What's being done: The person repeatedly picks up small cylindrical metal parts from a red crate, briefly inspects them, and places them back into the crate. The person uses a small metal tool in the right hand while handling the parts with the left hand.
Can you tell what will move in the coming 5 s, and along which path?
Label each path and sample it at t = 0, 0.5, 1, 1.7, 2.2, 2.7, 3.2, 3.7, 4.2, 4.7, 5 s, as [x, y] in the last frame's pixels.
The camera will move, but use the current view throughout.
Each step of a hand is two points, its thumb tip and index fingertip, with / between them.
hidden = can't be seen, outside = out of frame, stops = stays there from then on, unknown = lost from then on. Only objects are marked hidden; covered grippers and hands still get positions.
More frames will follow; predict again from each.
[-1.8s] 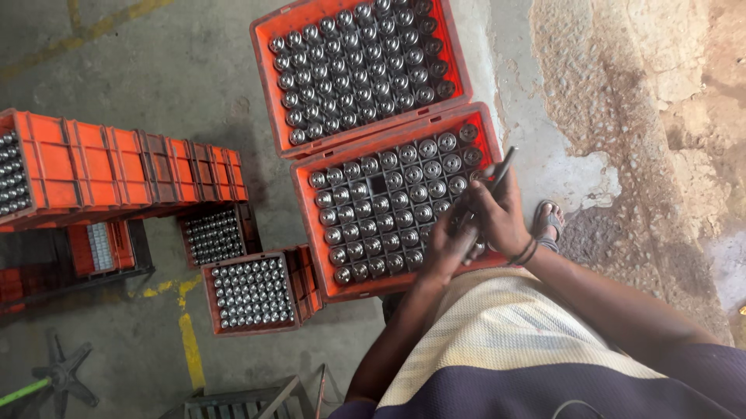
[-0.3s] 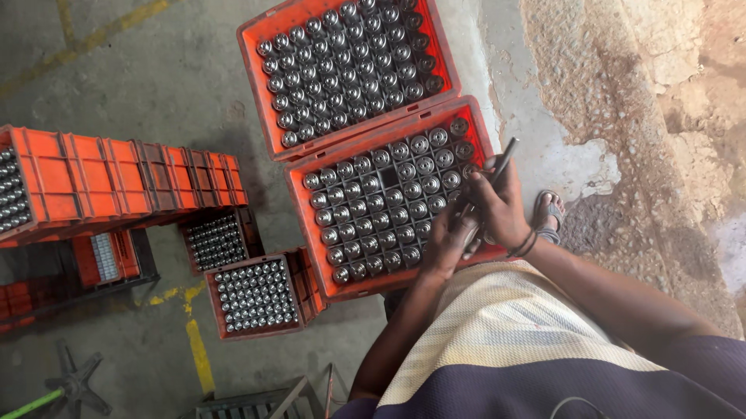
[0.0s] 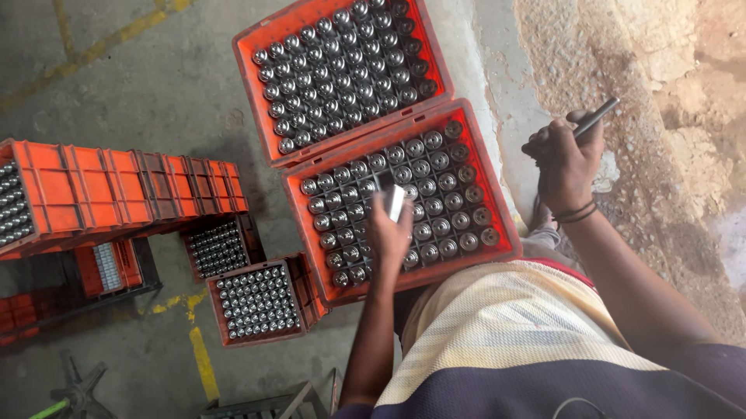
slim metal rod tool: [583, 123] [541, 157] [512, 162] [599, 129] [555, 160] [515, 164] [528, 162] [622, 120] [542, 164] [512, 156] [518, 151]
small steel cylinder: [395, 203] [390, 194] [383, 183] stops
small steel cylinder: [402, 175] [401, 175] [467, 216] [398, 180] stops
small steel cylinder: [421, 169] [421, 169] [421, 169] [421, 169] [401, 171] [475, 211] [481, 212] [413, 174] stops
small steel cylinder: [439, 161] [439, 161] [439, 161] [439, 161] [439, 161] [439, 161] [439, 161] [439, 161] [434, 162] [488, 206] [493, 202]
left hand: [414, 205]/[399, 198] [409, 181]/[391, 174] [481, 213]/[478, 207] [405, 186]/[390, 171] [415, 178]/[402, 170] [492, 206]/[492, 205] [499, 220]/[485, 204] [422, 178]/[406, 162] [435, 166]/[419, 160] [489, 200]/[482, 195] [487, 198]/[486, 192]
right hand: [551, 127]/[565, 117] [519, 162]/[530, 152] [490, 169]/[500, 160] [577, 127]/[590, 121] [531, 159]/[541, 150] [495, 171]/[505, 157] [506, 160]/[517, 146] [609, 115]/[623, 110] [526, 159]/[535, 150] [496, 155]/[507, 146] [511, 147]/[523, 139]

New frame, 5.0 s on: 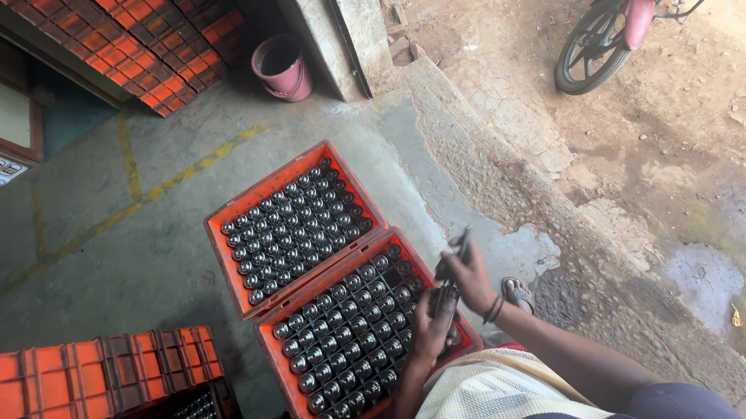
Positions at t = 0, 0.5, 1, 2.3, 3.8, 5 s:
slim metal rod tool: [458, 251] [518, 244] [507, 253] [499, 248] [495, 249] [505, 228]
small steel cylinder: [442, 301] [394, 280] hidden hidden hidden hidden
left hand: [447, 298]/[445, 293] [407, 281]/[394, 270] [403, 278]/[393, 282] [401, 252]/[390, 253] [395, 267]/[375, 258] [392, 283]/[373, 266]
right hand: [451, 250]/[458, 242] [501, 243]/[510, 234] [488, 254]/[495, 245] [482, 251]/[489, 243] [478, 250]/[485, 242] [488, 230]/[496, 222]

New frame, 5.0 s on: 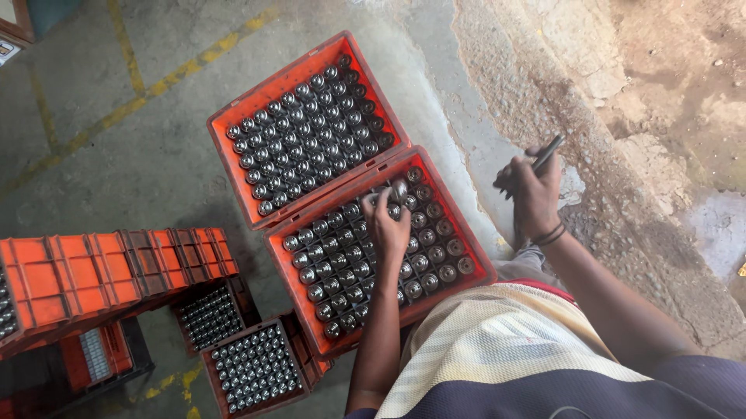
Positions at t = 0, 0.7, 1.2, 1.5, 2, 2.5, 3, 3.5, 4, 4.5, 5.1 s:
slim metal rod tool: [539, 159] [500, 180] [507, 167] [524, 171] [516, 180] [479, 187] [566, 138] [521, 175] [471, 189] [526, 160] [503, 177]
small steel cylinder: hidden [432, 226] [442, 233] [383, 193] stops
small steel cylinder: hidden [368, 202] [368, 202] [368, 202] [356, 209] [453, 241] [367, 205] stops
small steel cylinder: [352, 212] [352, 212] [352, 212] [352, 212] [352, 212] [352, 212] [343, 217] [333, 223] [444, 239] [353, 213] [355, 209]
small steel cylinder: [336, 220] [336, 220] [336, 220] [336, 220] [336, 220] [336, 220] [336, 220] [336, 220] [336, 220] [342, 225] [350, 231]
left hand: [405, 206]/[387, 187] [440, 230]/[435, 221] [455, 234]/[445, 227] [388, 209]/[361, 193] [372, 214]/[365, 202] [461, 231]/[468, 234] [380, 219]/[354, 198] [357, 217]/[348, 209] [458, 232]/[456, 229] [364, 225]/[338, 208] [350, 226]/[355, 213]
right hand: [519, 160]/[530, 151] [481, 182]/[489, 174] [488, 169]/[497, 160] [504, 172]/[515, 162] [494, 182]/[503, 173] [464, 193]/[472, 183] [545, 138]/[557, 131] [500, 177]/[508, 168] [452, 199]/[459, 187] [509, 160]/[518, 152] [484, 179]/[492, 171]

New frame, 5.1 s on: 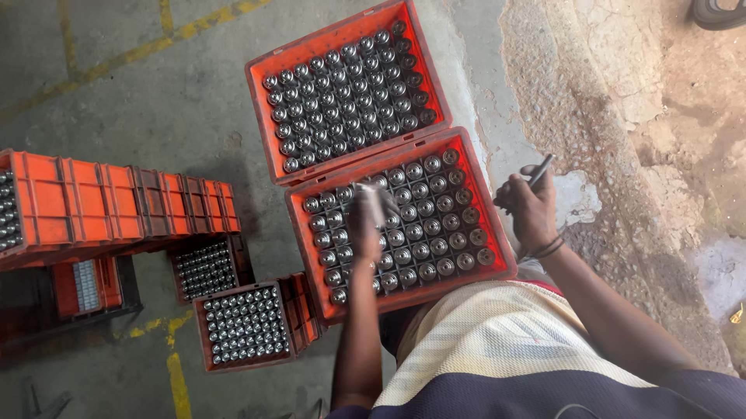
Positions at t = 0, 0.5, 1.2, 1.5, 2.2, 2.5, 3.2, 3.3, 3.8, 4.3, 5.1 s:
slim metal rod tool: [533, 178] [496, 183] [509, 176] [698, 110] [536, 176] [513, 177] [486, 175] [523, 146] [562, 155] [536, 176] [486, 181]
small steel cylinder: [373, 204] [463, 229] [473, 229] [363, 214] [363, 188] stops
small steel cylinder: [345, 194] [345, 194] [345, 194] [345, 194] [343, 194] [376, 217] [449, 230] [447, 239] [347, 193] stops
small steel cylinder: [329, 200] [329, 200] [329, 200] [329, 200] [329, 200] [329, 200] [329, 200] [329, 200] [329, 200] [321, 207] [451, 230]
left hand: [371, 199]/[378, 188] [479, 228]/[477, 219] [488, 243]/[472, 212] [385, 218]/[361, 205] [356, 199]/[337, 190] [378, 221]/[387, 208] [468, 235]/[459, 224] [454, 241]/[447, 229] [350, 209]/[330, 195] [326, 204]/[331, 196] [470, 227]/[460, 220]
right hand: [512, 177]/[522, 170] [480, 187]/[489, 179] [512, 166]/[514, 158] [687, 104]/[695, 120] [518, 182]/[526, 169] [495, 183]/[502, 172] [475, 170]/[483, 160] [511, 142]/[519, 134] [543, 153]/[555, 143] [515, 176]/[524, 167] [471, 183]/[479, 173]

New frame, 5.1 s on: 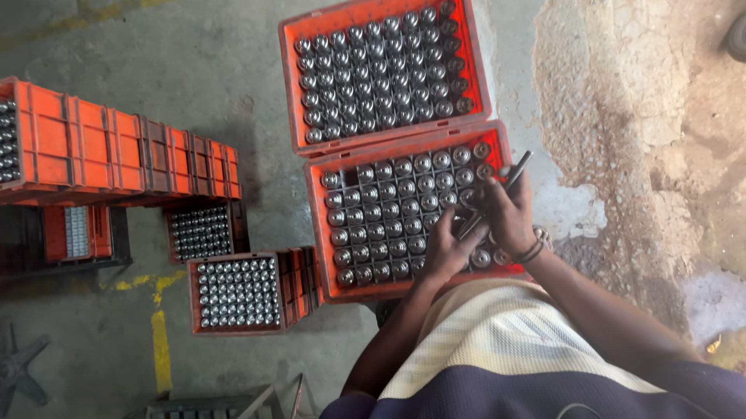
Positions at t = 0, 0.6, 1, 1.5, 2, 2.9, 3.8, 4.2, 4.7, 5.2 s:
slim metal rod tool: [508, 180] [507, 177] [555, 177] [619, 178] [565, 180] [514, 181] [498, 191] [344, 264] [351, 257] [360, 280]
red crate of metal parts: [415, 212] [415, 212] [415, 212] [415, 212] [415, 212] [415, 212] [415, 212] [415, 212] [420, 213] [423, 226]
small steel cylinder: [469, 225] [478, 223] [427, 245] [349, 177] [349, 177] [349, 177] [349, 177] [349, 177] hidden hidden
small steel cylinder: [331, 180] [331, 180] [331, 180] [331, 180] [346, 195] [473, 229] [334, 179] [334, 179] hidden hidden
left hand: [485, 224]/[475, 216] [490, 221]/[489, 200] [438, 237]/[427, 231] [343, 187]/[323, 174] [333, 192]/[343, 184] [484, 219]/[482, 217] [413, 215]/[399, 203] [362, 246]/[361, 235] [371, 257]/[365, 230] [380, 278]/[382, 268]
right hand: [493, 180]/[502, 171] [490, 187]/[499, 175] [732, 91]/outside [599, 170]/[613, 164] [543, 178]/[553, 172] [492, 184]/[502, 179] [484, 205]/[486, 187] [519, 199]/[534, 172] [542, 204]/[563, 210] [525, 183]/[545, 193]

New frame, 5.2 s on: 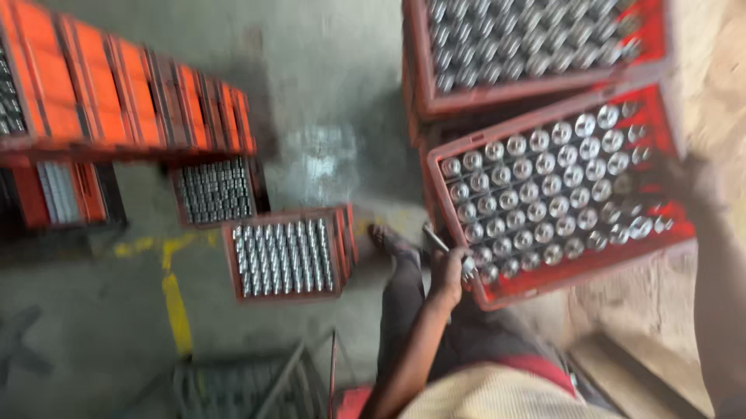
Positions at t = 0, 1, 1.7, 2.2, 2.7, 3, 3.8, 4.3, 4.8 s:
slim metal rod tool: [443, 247] [282, 278] [230, 292] [341, 306] hidden hidden [366, 278] [456, 228] [442, 228]
red crate of metal parts: [559, 193] [341, 264] [286, 263] [271, 267] stops
red crate of metal parts: [539, 21] [539, 21] [539, 21] [539, 21] [522, 6] [542, 0] [584, 159] [591, 175] [578, 177]
left hand: [469, 244]/[466, 233] [296, 266]/[293, 264] [247, 280]/[229, 274] [346, 292]/[343, 281] [353, 321]/[351, 312] [382, 303]/[382, 291] [380, 268]/[377, 269] [484, 212]/[465, 206] [462, 215]/[437, 209]
right hand: [644, 143]/[658, 154] [397, 285]/[399, 272] [333, 264]/[338, 257] [359, 226]/[365, 211] [538, 59]/[530, 74] [528, 48]/[519, 58] [566, 192]/[565, 194] [577, 190]/[554, 188] [536, 201]/[525, 193]

